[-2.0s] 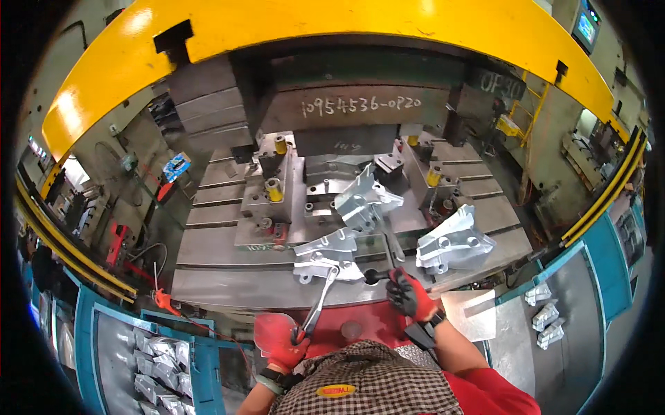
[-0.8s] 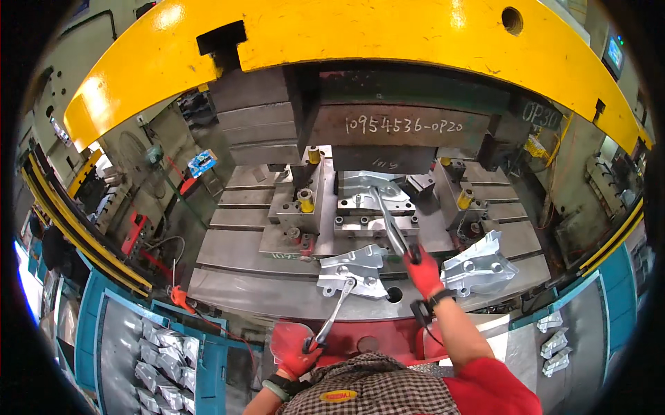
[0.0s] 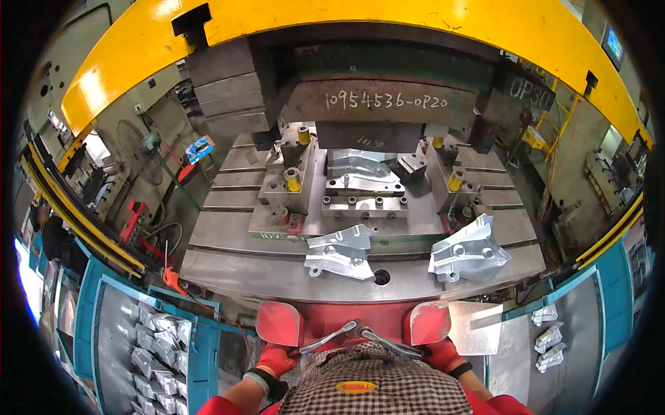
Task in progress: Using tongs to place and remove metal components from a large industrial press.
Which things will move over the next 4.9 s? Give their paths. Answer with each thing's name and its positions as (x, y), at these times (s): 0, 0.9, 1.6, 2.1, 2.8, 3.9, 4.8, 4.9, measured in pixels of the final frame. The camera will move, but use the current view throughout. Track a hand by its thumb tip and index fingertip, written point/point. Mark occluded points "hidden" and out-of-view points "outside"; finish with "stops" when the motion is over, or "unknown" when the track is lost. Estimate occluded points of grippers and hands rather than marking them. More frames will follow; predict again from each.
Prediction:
metal tongs: (327, 338) (327, 337) (343, 211) (357, 188) (319, 282) (300, 283) (308, 286) (310, 285)
metal tongs: (393, 345) (393, 346) (421, 295) (418, 296) (417, 296) (469, 297) (374, 199) (379, 198)
stamped silver metal bracket: (362, 168) (362, 168) (362, 168) (363, 170) (339, 246) (346, 253) stops
stamped silver metal bracket: (468, 252) (468, 252) (468, 252) (468, 252) (468, 252) (463, 241) (363, 170) (368, 169)
left hand: (299, 355)/(292, 343) (300, 353)/(295, 341) (332, 237)/(332, 238) (352, 209)/(353, 203) (303, 323)/(310, 313) (295, 320)/(288, 310) (299, 321)/(292, 315) (301, 320)/(294, 313)
right hand: (420, 357)/(416, 348) (418, 354)/(418, 343) (428, 322)/(426, 319) (426, 326)/(427, 322) (426, 324)/(426, 323) (472, 321)/(457, 328) (377, 222)/(374, 231) (378, 224)/(380, 227)

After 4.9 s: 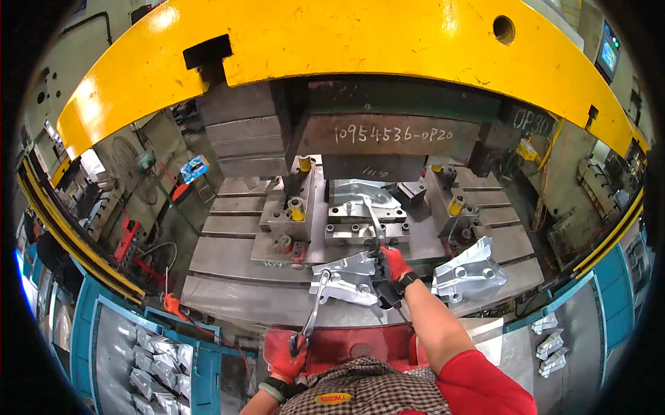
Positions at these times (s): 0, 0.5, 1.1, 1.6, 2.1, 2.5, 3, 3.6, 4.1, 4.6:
metal tongs: (313, 312) (276, 320) (306, 346) (329, 364) (332, 363) (320, 350) (349, 222) (351, 216) (323, 297) (319, 316)
metal tongs: (375, 223) (402, 326) (397, 350) (392, 368) (397, 366) (424, 351) (425, 317) (425, 316) (420, 319) (440, 311)
stamped silver metal bracket: (364, 195) (362, 201) (362, 201) (362, 201) (362, 201) (362, 201) (362, 201) (362, 194) (349, 250) (340, 273)
left hand: (306, 346)/(299, 340) (289, 361)/(292, 348) (310, 352)/(310, 341) (297, 376)/(296, 366) (302, 376)/(298, 363) (303, 377)/(303, 369) (343, 250)/(335, 251) (348, 242)/(340, 241) (313, 337)/(315, 329) (307, 353)/(298, 342)
right hand: (375, 248)/(378, 250) (420, 343)/(416, 338) (413, 369)/(415, 358) (420, 369)/(421, 360) (422, 368)/(424, 353) (437, 364)/(435, 357) (430, 345)/(427, 342) (432, 345)/(430, 341) (428, 347)/(427, 341) (444, 340)/(434, 342)

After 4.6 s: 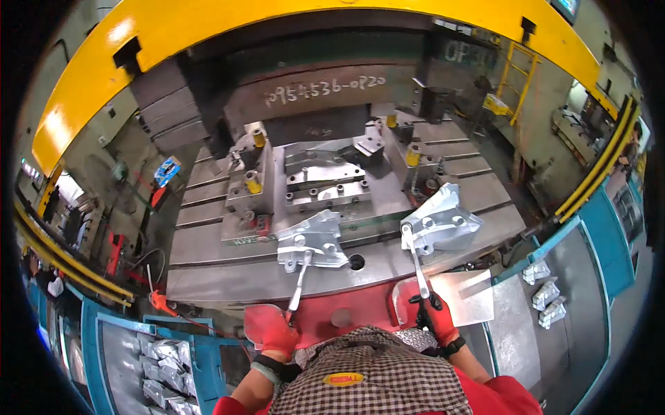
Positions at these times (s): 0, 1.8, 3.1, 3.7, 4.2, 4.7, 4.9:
metal tongs: (298, 287) (292, 289) (320, 336) (317, 336) (307, 312) (315, 182) (318, 183)
metal tongs: (418, 268) (328, 191) (382, 327) (379, 327) (405, 301) (404, 268) (405, 270)
stamped silver metal bracket: (441, 223) (314, 161) stops
left hand: (292, 327)/(282, 317) (291, 327)/(284, 322) (289, 355)/(284, 344) (293, 351)/(285, 338) (281, 331)/(286, 335) (312, 209)/(304, 209) (316, 208)/(309, 211)
right hand: (426, 297)/(417, 300) (343, 210)/(348, 213) (409, 331)/(408, 319) (409, 332)/(410, 318) (419, 318)/(417, 314) (412, 299)/(409, 300) (412, 302)/(409, 302)

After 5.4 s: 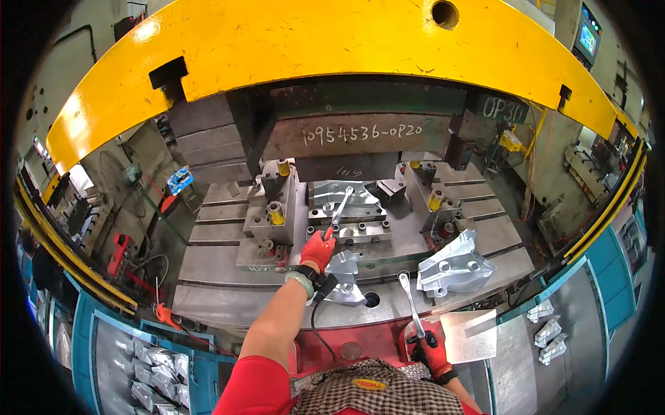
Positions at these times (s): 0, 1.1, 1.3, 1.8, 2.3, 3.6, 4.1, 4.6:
metal tongs: (339, 214) (315, 312) (313, 312) (289, 312) (290, 314) (315, 341) (323, 357) (325, 358)
metal tongs: (414, 310) (410, 313) (412, 312) (459, 310) (434, 289) (393, 338) (390, 365) (391, 364)
stamped silver metal bracket: (344, 194) (337, 276) (331, 277) stops
stamped silver metal bracket: (454, 267) (454, 267) (454, 267) (455, 265) (416, 237) (344, 197) stops
left hand: (334, 238)/(324, 238) (302, 346)/(298, 337) (303, 347)/(302, 344) (289, 349)/(292, 347) (291, 351)/(292, 344) (301, 378)/(303, 370) (302, 384)/(295, 370) (302, 381)/(295, 374)
right hand: (419, 340)/(417, 339) (418, 343)/(415, 340) (421, 338)/(416, 339) (461, 336)/(449, 345) (438, 317)/(424, 325) (415, 355)/(411, 346) (420, 372)/(419, 361) (418, 367)/(419, 357)

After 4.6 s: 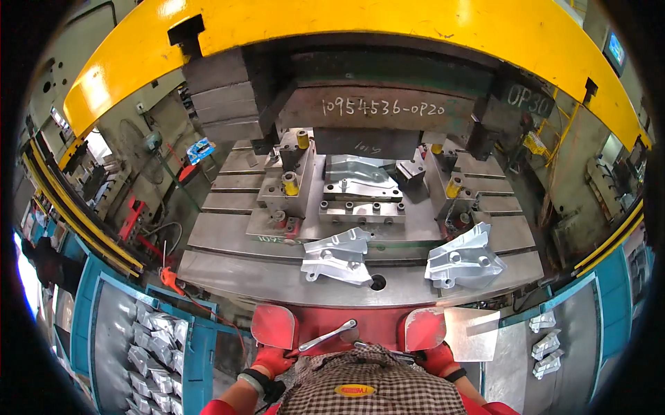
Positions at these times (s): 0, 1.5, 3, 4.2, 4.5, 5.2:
metal tongs: (323, 337) (353, 196) (313, 289) (298, 289) stops
metal tongs: (388, 352) (406, 312) (402, 311) (425, 271) (373, 218) (374, 203)
stamped silver metal bracket: (359, 174) (359, 174) (343, 250) (339, 257) stops
stamped silver metal bracket: (462, 259) (462, 259) (462, 259) (420, 217) (366, 176) (363, 171)
left hand: (296, 358)/(290, 350) (339, 226)/(333, 221) (292, 323)/(288, 310) (284, 321)/(292, 322) (292, 325)/(300, 322) (295, 328)/(302, 325)
right hand: (415, 359)/(417, 349) (415, 339)/(414, 335) (414, 341)/(412, 336) (430, 304)/(420, 309) (380, 241)/(373, 253) (377, 218)/(376, 224)

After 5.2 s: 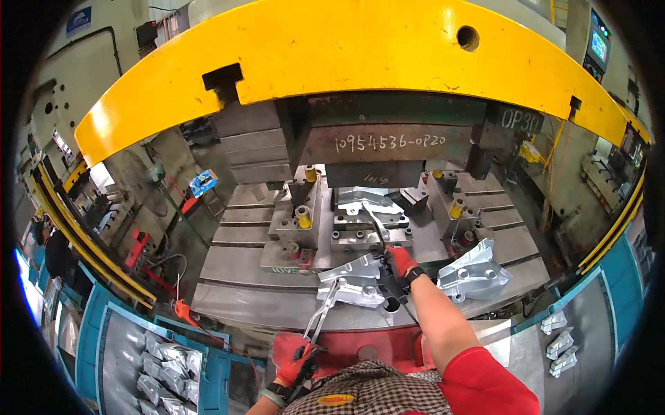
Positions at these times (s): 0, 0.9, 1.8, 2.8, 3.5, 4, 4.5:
metal tongs: (317, 320) (342, 369) (341, 364) (343, 363) (355, 226) (344, 258) (322, 319)
metal tongs: (379, 229) (411, 366) (403, 368) (419, 361) (429, 320) (431, 321) (449, 314)
stamped silver metal bracket: (368, 200) (371, 212) (371, 212) (371, 212) (366, 204) (369, 221) (350, 281)
left hand: (313, 354)/(319, 351) (314, 390)/(314, 381) (310, 381)/(306, 369) (317, 384)/(315, 380) (346, 251)/(338, 250) (331, 292)/(326, 287) (309, 346)/(314, 352)
right hand: (383, 244)/(382, 249) (435, 382)/(437, 372) (431, 372)/(432, 360) (445, 372)/(442, 365) (434, 353)/(432, 348) (437, 351)/(434, 347) (451, 343)/(438, 348)

